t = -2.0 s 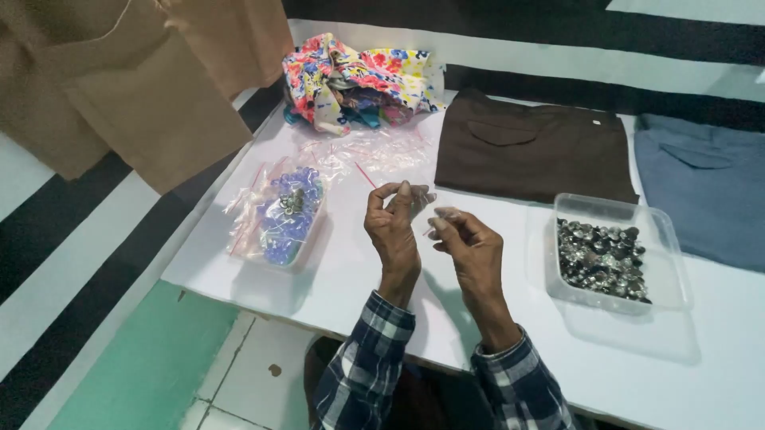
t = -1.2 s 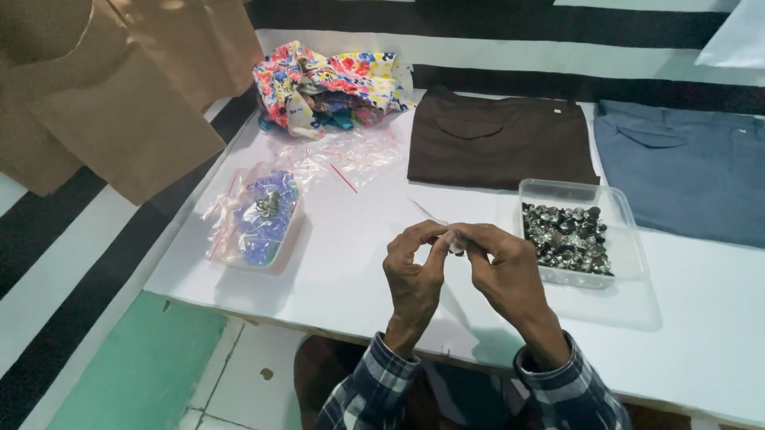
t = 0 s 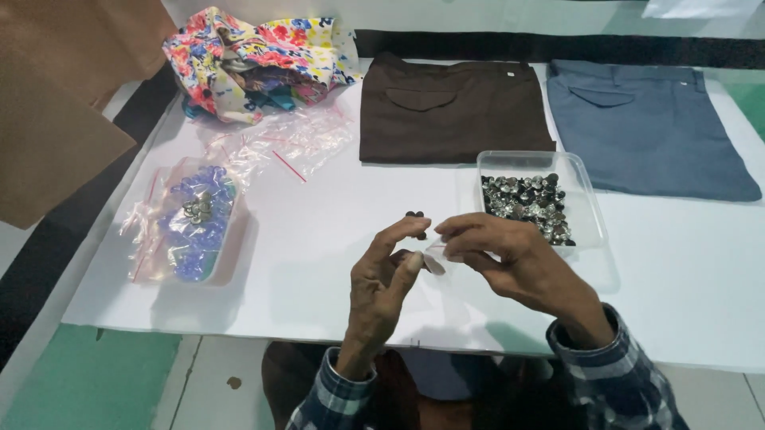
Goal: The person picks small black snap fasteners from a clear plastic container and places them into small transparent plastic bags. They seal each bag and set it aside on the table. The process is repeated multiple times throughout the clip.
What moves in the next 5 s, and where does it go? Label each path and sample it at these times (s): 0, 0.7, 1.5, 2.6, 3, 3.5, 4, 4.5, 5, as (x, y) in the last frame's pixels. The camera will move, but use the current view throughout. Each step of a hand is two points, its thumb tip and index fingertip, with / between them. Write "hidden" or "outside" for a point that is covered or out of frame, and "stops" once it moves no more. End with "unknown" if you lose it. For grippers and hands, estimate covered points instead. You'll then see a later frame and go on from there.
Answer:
small transparent zip bag: (433, 263) (465, 310) (397, 266) (400, 244) (411, 248) (404, 248) (388, 243) (396, 241) (384, 235)
left hand: (419, 257)/(424, 227) (447, 313)/(451, 301) (382, 271)/(384, 267) (382, 248)/(387, 231) (402, 247)/(406, 230) (398, 245)/(397, 230) (382, 238)/(381, 227) (394, 233)/(390, 222) (381, 229)/(377, 219)
right hand: (453, 256)/(438, 254) (481, 280)/(465, 288) (441, 238)/(429, 220) (430, 245)/(422, 240) (425, 228)/(414, 223) (433, 213)/(418, 206) (432, 236)/(425, 222) (407, 222)/(401, 209) (423, 208)/(411, 200)

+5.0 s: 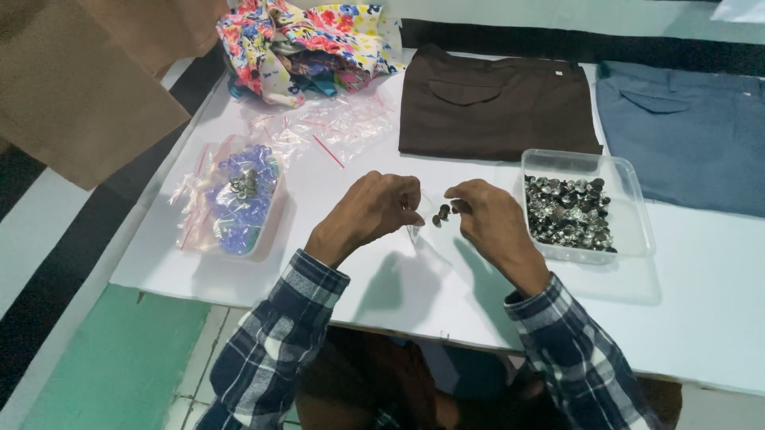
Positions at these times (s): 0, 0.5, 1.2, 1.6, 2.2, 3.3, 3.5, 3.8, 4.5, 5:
small transparent zip bag: (421, 227) (421, 227) (427, 231) (424, 225) (430, 227) (434, 221) (394, 209) (294, 169) (242, 169) (262, 169)
bunch of black snap fasteners: (442, 215) (442, 215) (442, 215) (442, 224) (439, 211) (434, 229) (394, 220) (305, 186) (255, 176) (273, 172)
left hand: (418, 220)/(415, 210) (415, 221)/(416, 210) (429, 221)/(423, 212) (419, 222)/(416, 210) (425, 224)/(423, 212) (427, 204)/(432, 199) (387, 193)/(392, 183) (258, 151)/(253, 145) (216, 156)/(202, 147) (223, 155)/(199, 139)
right hand: (461, 203)/(449, 194) (461, 213)/(456, 209) (440, 207)/(434, 191) (445, 225)/(434, 219) (441, 209)/(429, 190) (437, 197)/(435, 195) (403, 205)/(403, 175) (304, 168)/(311, 139) (262, 185)/(255, 163) (295, 184)/(296, 164)

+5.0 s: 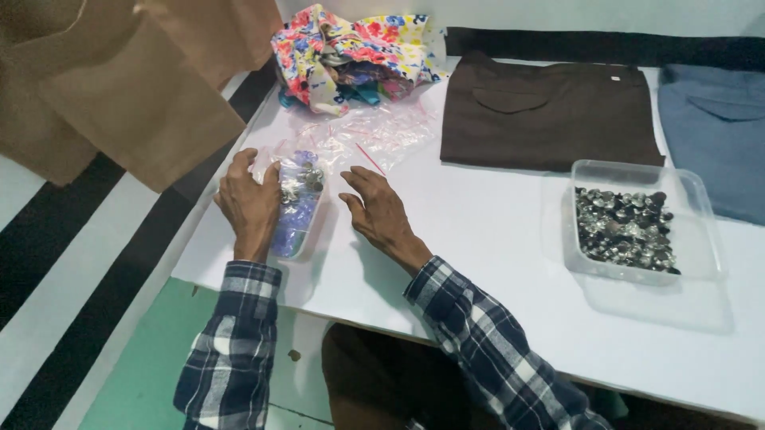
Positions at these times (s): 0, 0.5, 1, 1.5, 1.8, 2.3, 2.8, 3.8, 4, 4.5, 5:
clear plastic container of snap fasteners: (631, 225) (631, 225) (631, 225) (631, 225) (639, 222) (637, 227) (634, 243) (655, 264) stops
left hand: (276, 166)/(256, 151) (297, 172)/(282, 152) (417, 155)/(416, 135) (612, 193)/(588, 152) (622, 194)/(598, 154) (594, 206)/(605, 161) (579, 223)/(606, 180) (588, 258)/(590, 264) (596, 251)/(597, 257) (610, 257)/(619, 252) (608, 256)/(608, 252)
right hand: (341, 194)/(343, 175) (389, 198)/(392, 180) (461, 178)/(465, 156) (671, 180)/(676, 155) (695, 187)/(705, 159) (675, 195)/(688, 169) (655, 228)/(664, 204) (660, 274)/(631, 259) (660, 265)/(640, 251) (649, 269)/(637, 261) (646, 278)/(628, 259)

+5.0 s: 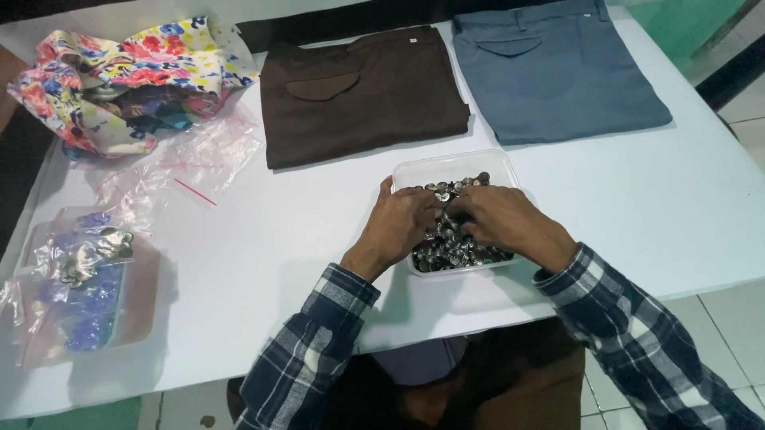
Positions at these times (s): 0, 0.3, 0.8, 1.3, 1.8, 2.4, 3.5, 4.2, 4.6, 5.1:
left hand: (434, 217)/(435, 213) (435, 214)/(441, 214) (429, 217)/(442, 205) (431, 222)/(430, 212) (432, 213)/(440, 208) (438, 209)/(437, 208) (430, 224)/(441, 215) (443, 229)/(445, 233) (429, 222)/(440, 216) (439, 217)/(446, 220)
right hand: (466, 227)/(452, 214) (469, 209)/(455, 199) (466, 216)/(453, 204) (468, 232)/(453, 215) (464, 198)/(453, 183) (463, 192)/(453, 188) (471, 230)/(464, 217) (469, 224)/(464, 214) (475, 211)/(461, 200) (473, 219)/(462, 208)

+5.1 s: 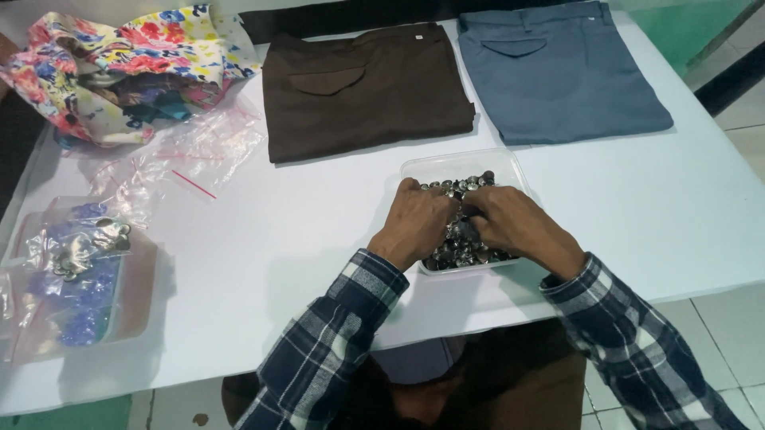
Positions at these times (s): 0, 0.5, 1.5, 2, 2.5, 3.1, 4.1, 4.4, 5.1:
black snap fastener: hidden hidden hidden hidden hidden hidden (460, 183) (457, 185) (319, 224)
black snap fastener: hidden hidden hidden hidden hidden (457, 183) (469, 180) (465, 183) (337, 216)
left hand: (443, 216)/(450, 219) (446, 195)/(458, 188) (445, 198)/(452, 184) (439, 189)/(444, 175) (436, 186)/(443, 177) (443, 195)/(450, 182) (454, 184)/(468, 172) (456, 187)/(466, 173) (313, 233)/(316, 217)
right hand: (477, 219)/(465, 208) (472, 207)/(461, 185) (471, 193)/(463, 178) (473, 206)/(465, 192) (467, 197)/(464, 193) (462, 184)/(462, 190) (474, 182)/(469, 175) (464, 187)/(463, 174) (326, 229)/(322, 223)

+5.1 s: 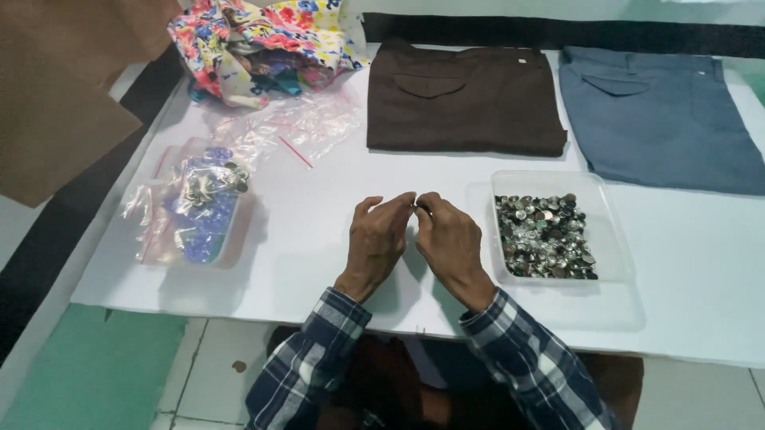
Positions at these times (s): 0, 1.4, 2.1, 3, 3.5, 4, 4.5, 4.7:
left hand: (409, 212)/(415, 199) (414, 211)/(419, 181) (513, 218)/(515, 220) (513, 216)/(534, 205) (516, 216)/(533, 210) (523, 195)/(543, 181) (525, 189)/(541, 176) (530, 192)/(545, 171)
right hand: (422, 211)/(418, 205) (424, 219)/(415, 196) (566, 226)/(556, 216) (563, 221)/(550, 212) (571, 205)/(557, 198) (563, 214)/(556, 203) (546, 228)/(538, 219) (564, 226)/(549, 222)

